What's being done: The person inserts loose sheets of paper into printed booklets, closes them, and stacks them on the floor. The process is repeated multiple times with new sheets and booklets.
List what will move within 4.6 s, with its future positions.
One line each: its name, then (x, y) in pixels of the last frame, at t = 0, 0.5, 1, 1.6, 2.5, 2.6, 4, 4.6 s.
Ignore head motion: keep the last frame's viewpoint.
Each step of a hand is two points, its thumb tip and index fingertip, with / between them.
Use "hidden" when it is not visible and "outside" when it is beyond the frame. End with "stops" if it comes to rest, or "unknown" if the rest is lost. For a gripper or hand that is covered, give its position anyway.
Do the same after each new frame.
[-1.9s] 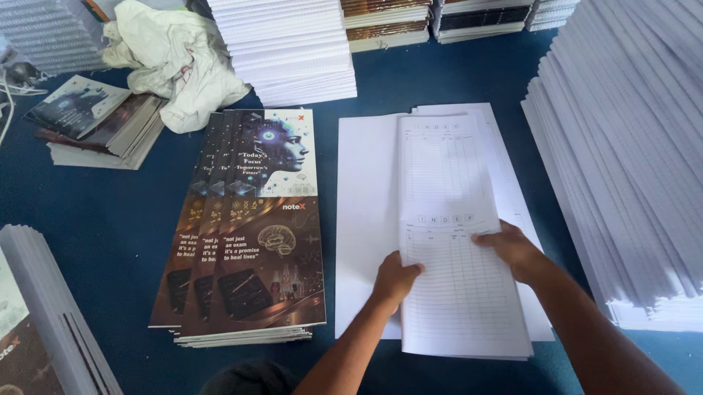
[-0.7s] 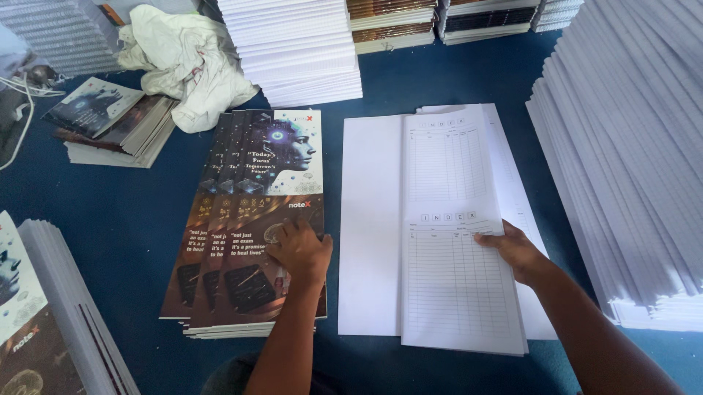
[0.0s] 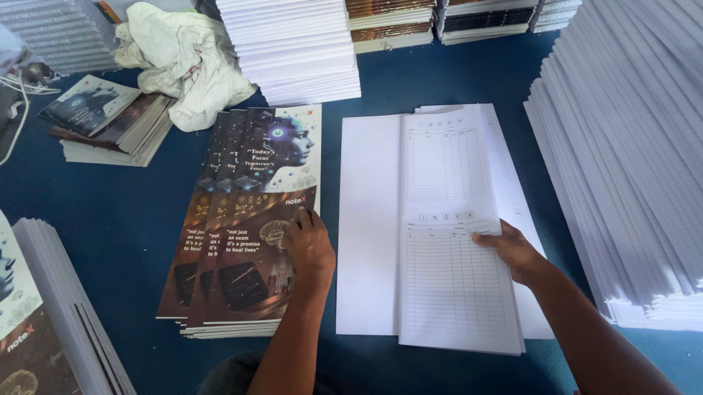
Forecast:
folded paper bundle with index page: (455, 227) (464, 214) (508, 191) (471, 209) (473, 212) (473, 209) hidden hidden
printed noteX booklet cover: (270, 206) (289, 195) (376, 202) (408, 213) (418, 223) (418, 220) (429, 216) (431, 211)
left hand: (316, 238)/(308, 213) (339, 224)/(321, 186) (425, 226)/(405, 196) (463, 238)/(439, 205) (380, 237)/(364, 220) (376, 234)/(359, 218) (382, 232)/(379, 209) (388, 232)/(378, 205)
right hand: (470, 236)/(476, 226) (485, 220)/(488, 207) (537, 200)/(545, 183) (476, 223)/(478, 207) (465, 233)/(458, 219) (463, 234)/(458, 220) (461, 239)/(455, 219) (464, 240)/(458, 226)

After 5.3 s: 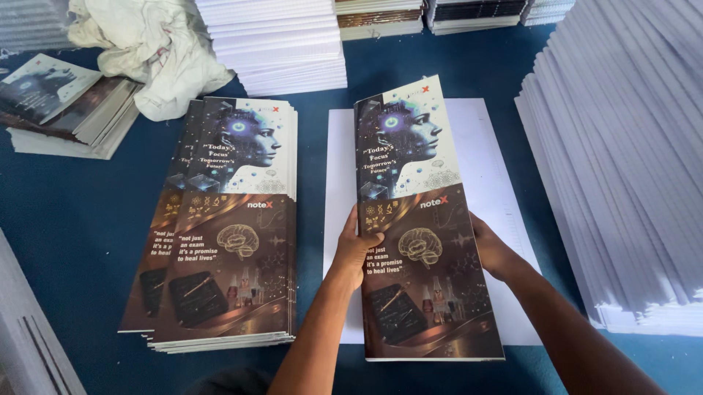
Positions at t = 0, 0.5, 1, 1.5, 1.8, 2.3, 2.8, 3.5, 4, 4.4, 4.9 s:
printed noteX booklet cover: (417, 208) (416, 217) (413, 220) (414, 218) (413, 220) (405, 213) (353, 193) (111, 214) outside outside outside
left hand: (383, 238)/(366, 202) (383, 238)/(368, 207) (381, 234)/(373, 224) (382, 262)/(380, 243) (384, 271)/(382, 260) (371, 267)/(372, 257) (309, 256)/(309, 242) (46, 322)/(52, 298) outside outside outside
right hand: (447, 240)/(446, 212) (463, 231)/(468, 212) (439, 249)/(440, 248) (441, 244)/(440, 244) (441, 248)/(440, 249) (448, 252)/(441, 247) (403, 234)/(394, 226) (172, 253)/(168, 246) (30, 326)/(30, 318) outside outside/(10, 391)

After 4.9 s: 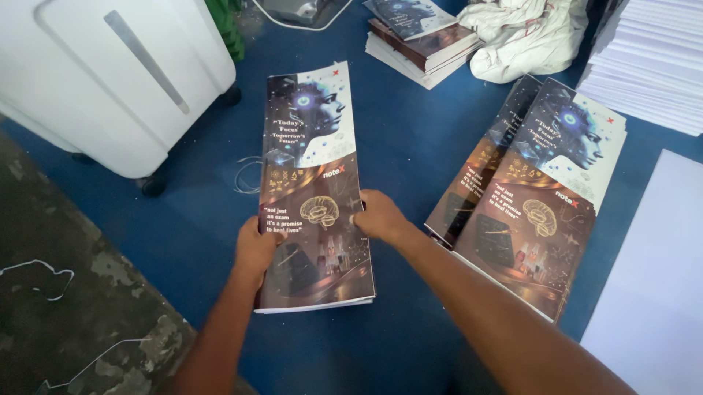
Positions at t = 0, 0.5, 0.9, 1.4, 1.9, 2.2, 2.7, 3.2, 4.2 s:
printed noteX booklet cover: (313, 184) (318, 186) (315, 186) (321, 189) (321, 183) (333, 166) (333, 166) (333, 166) hidden
left hand: (284, 233)/(279, 222) (292, 236)/(278, 229) (286, 227)/(276, 220) (293, 226)/(285, 218) (326, 186)/(325, 164) (461, 168)/(463, 150) (667, 250)/(658, 229) (617, 287)/(598, 278) (649, 287)/(645, 264)
right hand: (351, 218)/(350, 204) (358, 222)/(362, 207) (356, 224)/(367, 210) (359, 227)/(370, 223) (425, 180)/(442, 164) (568, 200)/(554, 180) outside (685, 389)/outside outside

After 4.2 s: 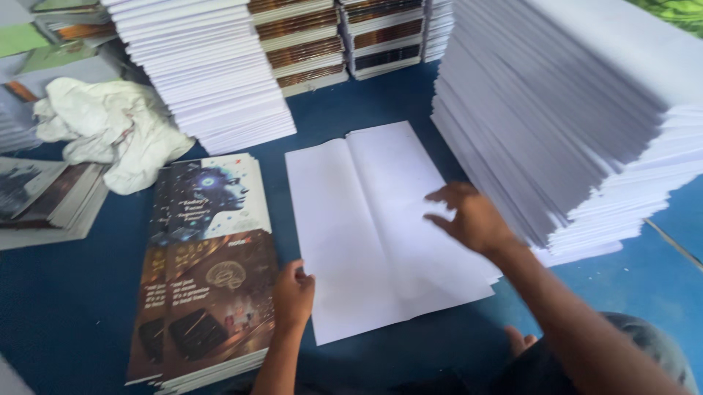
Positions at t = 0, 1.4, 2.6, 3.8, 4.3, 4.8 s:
folded bundle of ruled paper: (615, 44) (661, 22) (579, 64) (441, 160) (422, 198) (420, 206)
left hand: (312, 276)/(302, 263) (512, 153)/(499, 149) (505, 102)/(502, 104) (385, 250)/(380, 239) (336, 285)/(304, 275) (326, 285)/(304, 277)
right hand: (430, 220)/(431, 201) (642, 86)/(656, 82) (651, 67)/(664, 112) (465, 170)/(464, 153) (437, 202)/(438, 187) (437, 216)/(443, 206)

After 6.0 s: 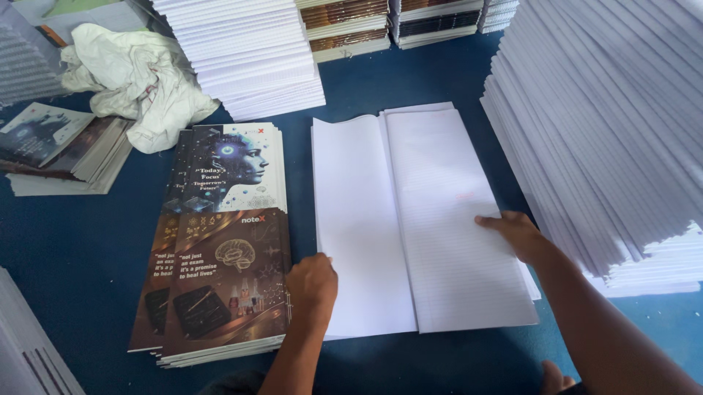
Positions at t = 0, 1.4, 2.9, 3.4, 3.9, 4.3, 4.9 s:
folded bundle of ruled paper: (456, 214) (473, 202) hidden hidden hidden hidden hidden
white index sheet: (368, 225) (425, 197) (438, 226) stops
left hand: (327, 258)/(324, 267) (434, 218)/(435, 209) (398, 217)/(402, 213) (389, 215)/(395, 208) (390, 211)/(391, 202) stops
right hand: (476, 222)/(490, 224) (472, 207)/(478, 197) (466, 216)/(467, 221) (461, 212)/(462, 211) (457, 220)/(460, 210) (459, 216)/(460, 206) (459, 214)/(461, 203)

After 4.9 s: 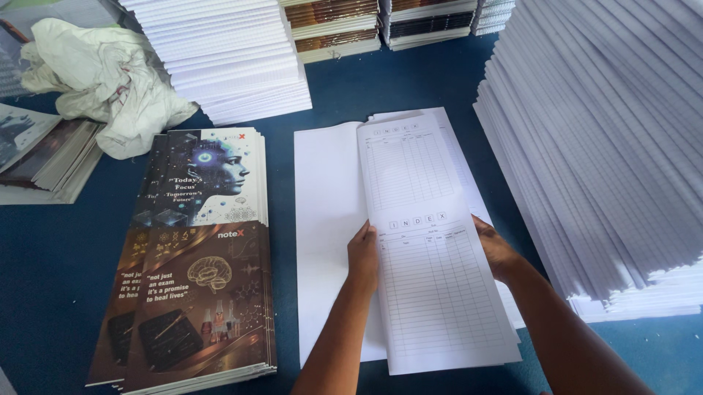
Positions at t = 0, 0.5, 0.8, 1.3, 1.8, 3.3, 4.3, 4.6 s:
left hand: (372, 228)/(375, 219) (374, 224)/(386, 223) (385, 220)/(391, 224) (383, 228)/(387, 230) (378, 227)/(383, 231) (397, 240)/(396, 234) (394, 266)/(392, 260) (393, 263)/(395, 258)
right hand: (447, 231)/(450, 218) (448, 229)/(450, 221) (448, 228)/(454, 216) (447, 233)/(451, 226) (456, 215)/(452, 216) (443, 235)/(449, 243) (440, 253)/(446, 246) (445, 247)/(444, 241)

